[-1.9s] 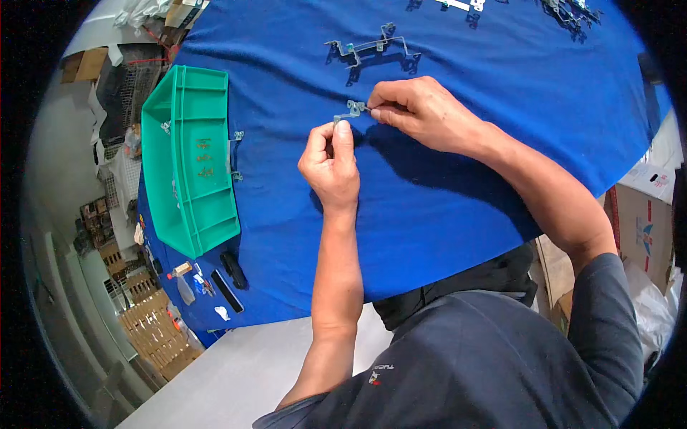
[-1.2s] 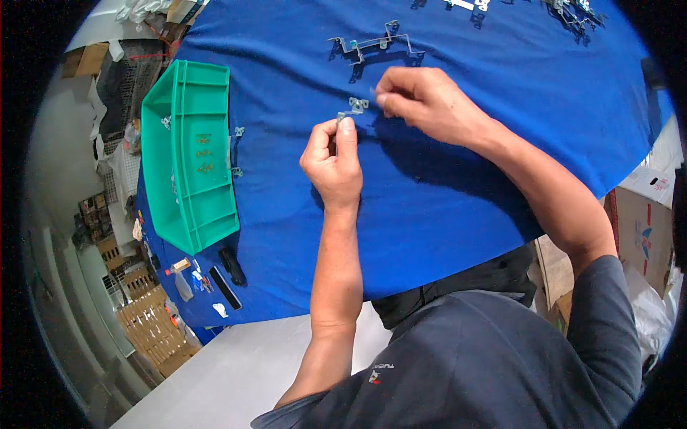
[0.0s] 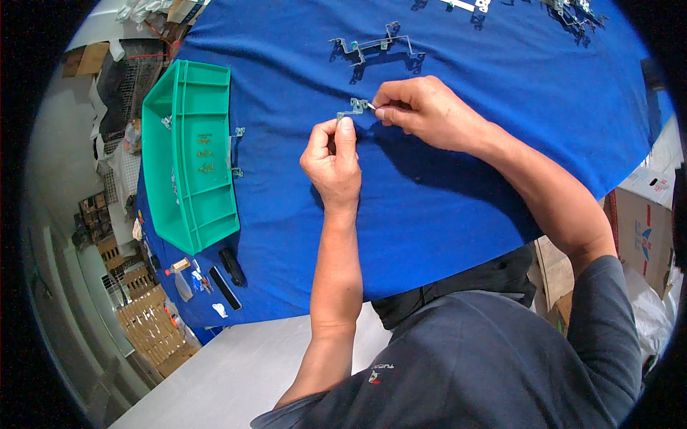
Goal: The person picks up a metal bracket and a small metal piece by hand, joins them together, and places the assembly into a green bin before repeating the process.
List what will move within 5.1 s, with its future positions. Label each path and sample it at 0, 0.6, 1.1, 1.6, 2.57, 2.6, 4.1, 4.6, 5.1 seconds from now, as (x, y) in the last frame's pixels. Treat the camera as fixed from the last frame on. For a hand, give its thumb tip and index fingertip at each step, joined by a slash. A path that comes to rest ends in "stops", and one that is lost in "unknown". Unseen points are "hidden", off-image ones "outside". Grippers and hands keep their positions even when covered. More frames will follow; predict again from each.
left hand: (345, 119)/(350, 126) (347, 119)/(352, 127) (360, 120)/(357, 128) (346, 119)/(351, 125) (348, 119)/(352, 126) (349, 118)/(353, 126) (357, 119)/(356, 128) (346, 118)/(351, 126) (347, 120)/(353, 127)
right hand: (377, 112)/(380, 107) (380, 109)/(382, 104) (376, 101)/(378, 90) (379, 111)/(382, 106) stops

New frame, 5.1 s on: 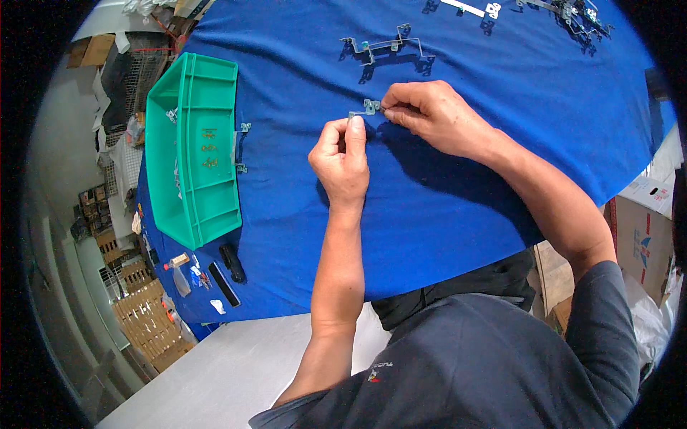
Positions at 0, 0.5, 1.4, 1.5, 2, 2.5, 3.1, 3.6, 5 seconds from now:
bent silver metal bracket: (363, 113) (373, 111) (362, 111) (371, 104) (349, 103) (344, 131) (366, 117) (368, 118) (401, 125)
small thin metal piece: (382, 108) hidden hidden hidden hidden hidden (383, 112) (385, 111) (392, 91)
left hand: (354, 118)/(360, 126) (367, 118)/(365, 125) (367, 141)/(349, 104) (379, 151)/(363, 99) (318, 123)/(335, 97) (319, 119)/(321, 102) (353, 118)/(355, 106) (357, 118)/(357, 104) (392, 126)/(386, 114)
right hand: (388, 113)/(389, 108) (392, 108)/(391, 102) (397, 82)/(400, 85) (403, 68)/(401, 76) (392, 88)/(392, 97) (387, 151)/(391, 148) (391, 115)/(393, 114) (392, 114)/(395, 112) (393, 92)/(397, 93)

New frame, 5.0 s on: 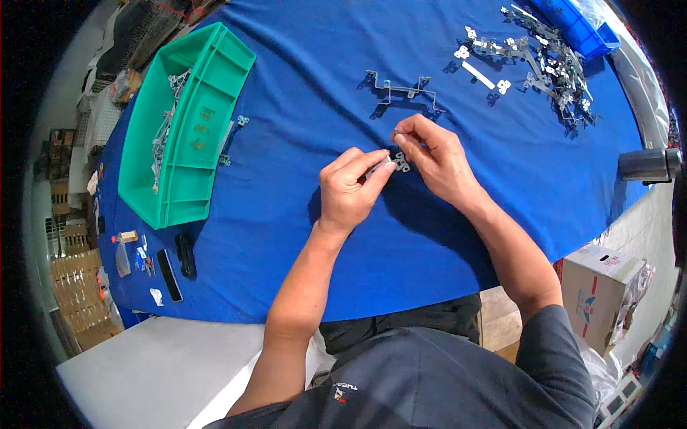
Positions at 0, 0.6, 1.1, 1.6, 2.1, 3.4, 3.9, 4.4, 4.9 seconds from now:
bent silver metal bracket: (393, 164) (377, 152) (386, 157) (384, 155) (384, 154) (392, 161) (382, 152) (390, 160) (380, 151)
small thin metal piece: (396, 132) (391, 149) (393, 145) (398, 134) (395, 146) (390, 144) (395, 149) (392, 143) (394, 148)
left hand: (385, 163)/(383, 150) (370, 152)/(366, 141) (378, 156)/(374, 145) (379, 157)/(374, 146) (373, 151)/(368, 141) (383, 158)/(380, 148) (373, 150)/(368, 141) (382, 156)/(377, 148) (373, 151)/(366, 142)
right hand: (398, 133)/(399, 135) (394, 150)/(393, 151) (397, 142)/(388, 142) (403, 136)/(400, 141) (398, 151)/(397, 152) (396, 143)/(390, 146) (397, 153)/(395, 156) (398, 142)/(389, 146) (399, 148)/(395, 154)

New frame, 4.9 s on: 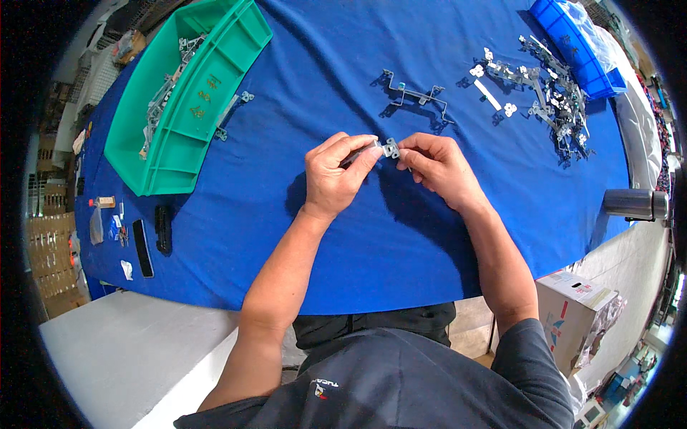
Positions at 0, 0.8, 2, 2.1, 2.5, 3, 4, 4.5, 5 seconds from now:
bent silver metal bracket: (384, 149) (395, 162) (388, 152) (389, 152) (392, 157) (386, 151) (392, 156) (391, 155) (394, 160)
small thin metal piece: (397, 149) (408, 133) (401, 147) (401, 150) (400, 145) (400, 145) (411, 131) (400, 148) (415, 128)
left hand: (378, 149)/(372, 138) (388, 160)/(385, 151) (381, 150)/(376, 141) (380, 152)/(376, 142) (384, 156)/(380, 147) (380, 149)/(376, 142) (385, 157)/(381, 148) (382, 153)/(378, 144) (387, 158)/(384, 150)
right hand: (403, 150)/(396, 155) (403, 141)/(397, 146) (406, 145)/(399, 150) (401, 152)/(396, 155) (403, 143)/(394, 146) (404, 145)/(400, 153) (418, 126)/(410, 133) (403, 150)/(394, 153) (414, 130)/(406, 136)

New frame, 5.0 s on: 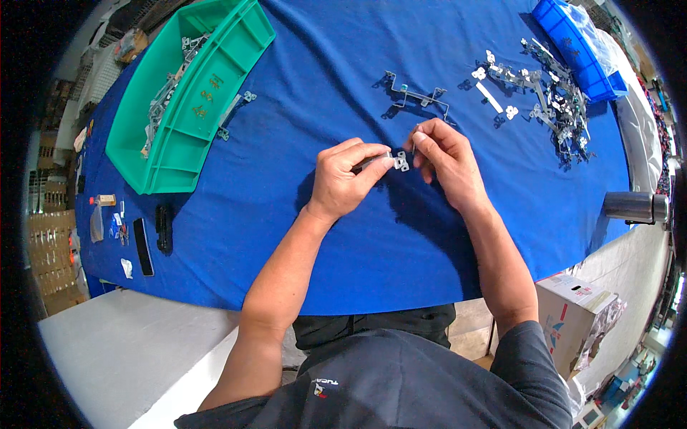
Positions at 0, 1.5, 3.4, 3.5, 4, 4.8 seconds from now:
bent silver metal bracket: (395, 162) (383, 145) (387, 147) (388, 151) (381, 142) (390, 151)
small thin metal piece: (416, 130) (394, 154) hidden hidden (396, 151) (412, 133)
left hand: (388, 160)/(385, 151) (375, 144)/(371, 140) (378, 146)/(376, 140) (379, 149)/(378, 142) (372, 143)/(370, 137) (382, 150)/(380, 142)
right hand: (415, 131)/(408, 137) (399, 153)/(395, 160) (398, 152)/(397, 153) (397, 151)/(394, 151) (400, 153)/(396, 155) (411, 137)/(407, 139)

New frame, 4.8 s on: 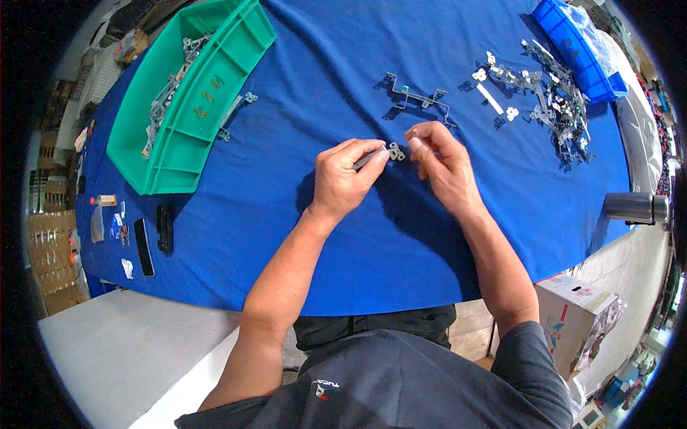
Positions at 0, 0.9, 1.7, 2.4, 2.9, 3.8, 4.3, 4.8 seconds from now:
small thin metal piece: (412, 134) hidden hidden (396, 153) stops
right hand: (412, 139)/(407, 140) (396, 156)/(398, 151) (398, 153)/(396, 153) (398, 156)/(399, 160) (406, 144)/(407, 144) (399, 156)/(400, 157) (402, 149)/(403, 145) (400, 155)/(398, 156)

